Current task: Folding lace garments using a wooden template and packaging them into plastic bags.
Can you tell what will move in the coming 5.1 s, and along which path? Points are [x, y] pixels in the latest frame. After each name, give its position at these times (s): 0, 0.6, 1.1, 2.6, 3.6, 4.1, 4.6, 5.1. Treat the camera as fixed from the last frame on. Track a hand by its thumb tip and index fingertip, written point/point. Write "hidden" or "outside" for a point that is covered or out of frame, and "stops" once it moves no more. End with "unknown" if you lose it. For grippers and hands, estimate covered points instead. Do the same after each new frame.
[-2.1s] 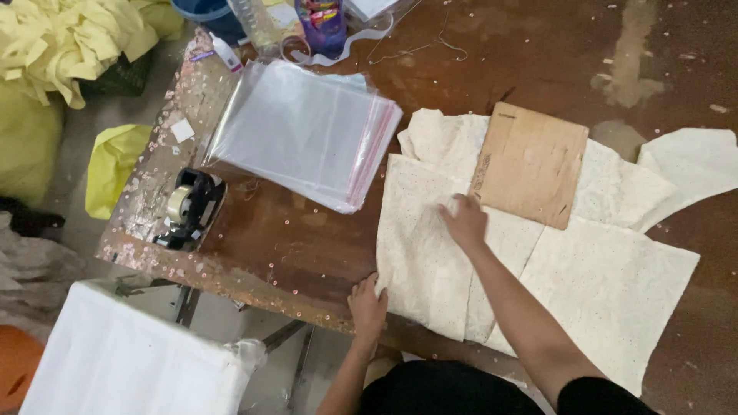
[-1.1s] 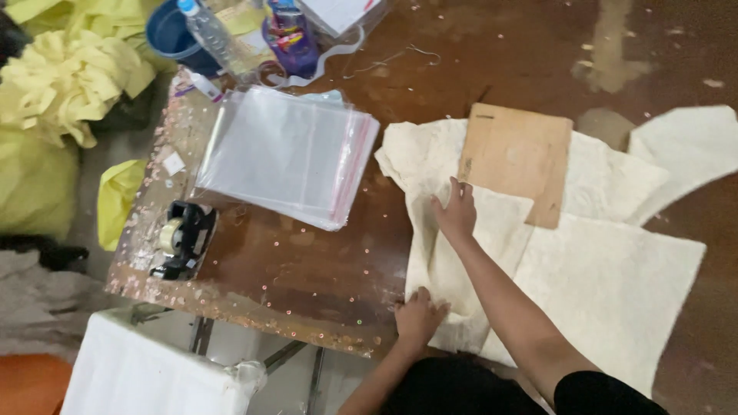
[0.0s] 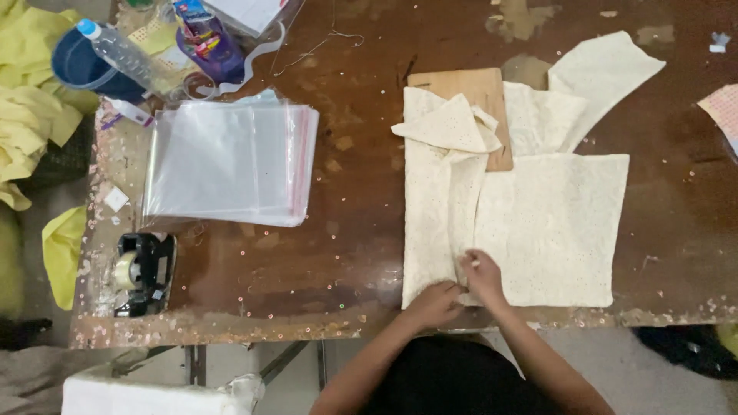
cream lace garment: [502, 207] [507, 213] [522, 212] [500, 178] [534, 207] [526, 204] [524, 209] [514, 213]
left hand: [461, 309]/[463, 295] [430, 320]/[442, 296] [446, 320]/[449, 303] [469, 292]/[469, 267] [483, 300]/[481, 274] [480, 304]/[479, 277] [474, 301]/[474, 274] [472, 301]/[463, 280]
right hand: [461, 257]/[466, 252] [471, 279]/[474, 280] [487, 293]/[500, 300] [436, 122]/[436, 126] [634, 208]/[630, 204] [612, 203]/[621, 212] [662, 188]/[668, 186] [468, 287]/[460, 280]

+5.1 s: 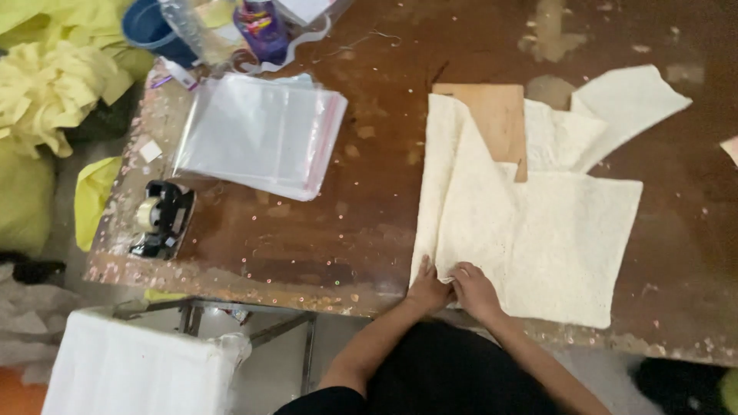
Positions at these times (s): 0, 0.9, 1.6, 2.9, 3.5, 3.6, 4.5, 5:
cream lace garment: [513, 219] [513, 214] [508, 218] [487, 199] [488, 193] [481, 194] [462, 210] [465, 220]
left hand: [460, 298]/[455, 279] [478, 282]/[470, 277] [594, 296]/[607, 287] [479, 282]/[494, 272] [517, 287]/[503, 294] [489, 296]/[479, 301] [461, 307]/[453, 312] [405, 279]/[404, 279]
right hand: [457, 282]/[450, 275] [537, 270]/[534, 262] [614, 201]/[623, 204] [507, 188]/[515, 177] [542, 140]/[546, 137] [484, 156]/[487, 155] [489, 317]/[475, 297] [495, 304]/[494, 289]

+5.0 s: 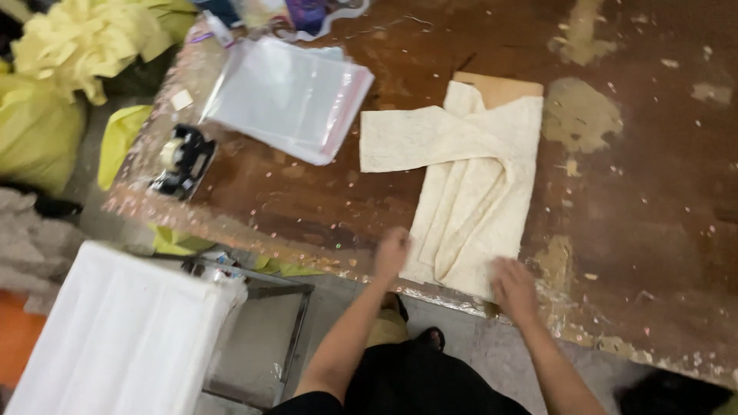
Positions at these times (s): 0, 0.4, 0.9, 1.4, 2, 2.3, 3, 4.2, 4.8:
cream lace garment: [475, 190] [471, 187] [464, 154] [464, 157] [465, 158] [465, 163] [455, 187] [443, 176] [451, 163]
left hand: [409, 240]/[407, 241] [369, 156]/[347, 157] [358, 114]/[347, 105] [389, 130]/[380, 110] [539, 156]/[538, 141] [487, 141]/[486, 124] [390, 241]/[414, 225] [378, 226]/[397, 216] [391, 193]/[392, 192]
right hand: [493, 278]/[493, 264] [505, 194]/[523, 178] [483, 182]/[487, 157] [446, 164]/[457, 149] [465, 160]/[472, 155] [455, 163]/[462, 161] [475, 227]/[485, 206] [487, 247]/[473, 223] [484, 190]/[480, 187]

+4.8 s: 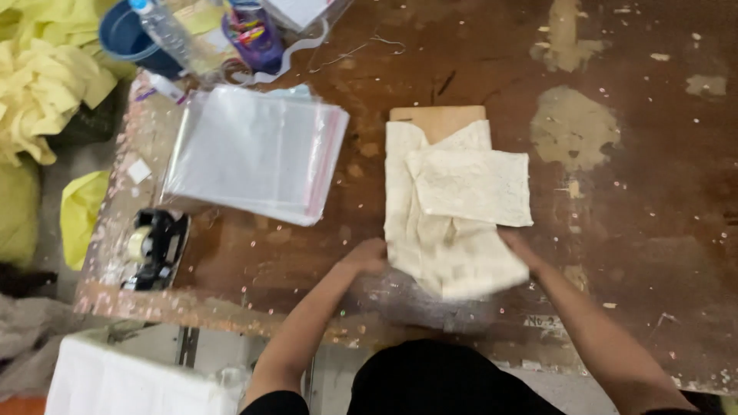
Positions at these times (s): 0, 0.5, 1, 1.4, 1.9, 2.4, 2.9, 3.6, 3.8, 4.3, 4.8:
cream lace garment: [452, 213] [440, 167] [440, 176] [445, 255] [448, 262] [449, 266] [446, 264] [450, 261] stops
wooden template board: [437, 121] [437, 121] [434, 111] [458, 324] [465, 337] [469, 349] [458, 350] [458, 350] [458, 350] [458, 350] [473, 329]
left hand: [394, 262]/[394, 256] [399, 146]/[389, 150] [402, 164]/[387, 161] [384, 284]/[392, 278] [404, 300]/[397, 292] [406, 303]/[407, 295] [397, 291]/[394, 279] [454, 284]/[460, 263] [453, 284]/[460, 263] [446, 273]/[445, 260] [476, 253]/[485, 238]
right hand: [491, 238]/[485, 231] [488, 168]/[491, 177] [471, 167]/[489, 167] [516, 252]/[502, 233] [507, 283]/[514, 278] [507, 278]/[507, 276] [481, 273]/[508, 250] [488, 260]/[488, 238] [519, 246]/[519, 232] [450, 278]/[448, 251] [463, 324]/[461, 332]

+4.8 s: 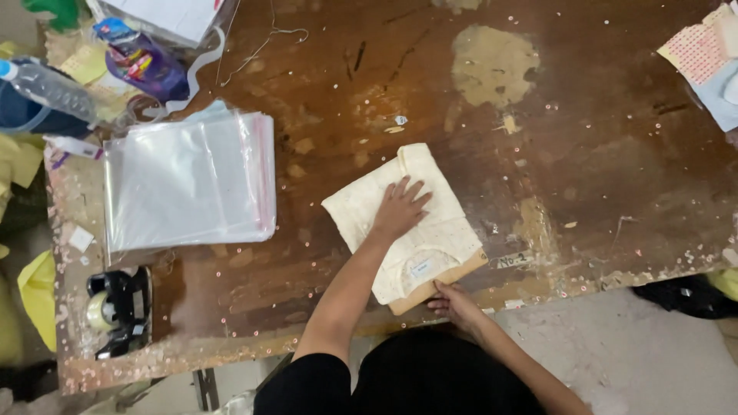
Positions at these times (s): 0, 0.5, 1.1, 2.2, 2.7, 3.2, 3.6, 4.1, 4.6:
cream lace garment: [404, 225] [405, 223] [405, 244] [427, 221] [376, 197] [368, 193] [470, 230] [520, 272] [507, 269]
wooden template board: [438, 285] [455, 286] [605, 209] [597, 193] stops
clear plastic bag: hidden hidden hidden hidden [185, 183] [187, 179] [347, 191] [409, 193] [418, 183]
left hand: [425, 212]/[430, 195] [427, 217]/[426, 194] [432, 254]/[431, 232] [450, 255]/[445, 237] [244, 199]/[233, 196] [216, 204]/[216, 205] [413, 242]/[414, 228] [461, 258]/[458, 242] [468, 210]/[481, 208]
right hand: [435, 282]/[437, 289] [469, 292]/[466, 297] [543, 223]/[549, 221] [414, 224]/[426, 207] [361, 198]/[387, 180] [354, 195]/[381, 178] [460, 235]/[480, 224] [509, 275]/[530, 264] [502, 286]/[507, 266]

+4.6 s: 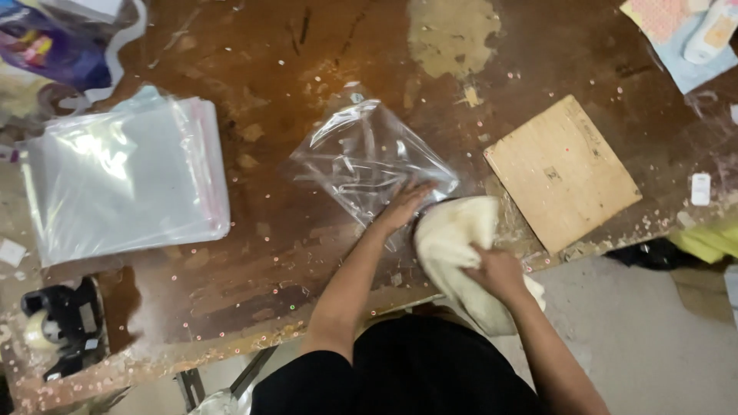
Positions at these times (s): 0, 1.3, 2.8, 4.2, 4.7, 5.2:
cream lace garment: [467, 254] [407, 243] [387, 202] [355, 156] [364, 193] [378, 196]
clear plastic bag: [371, 171] [381, 166] [381, 197] [360, 161] [367, 206] [381, 202]
left hand: [425, 196]/[439, 191] [355, 215]/[348, 197] [429, 257]/[436, 235] [344, 208]/[331, 210] [409, 206]/[398, 178] [399, 252]/[398, 216]
right hand: [462, 271]/[467, 250] [392, 240]/[404, 212] [381, 186]/[409, 158] [385, 183]/[395, 176] [384, 229]/[366, 227] [408, 244]/[403, 246]

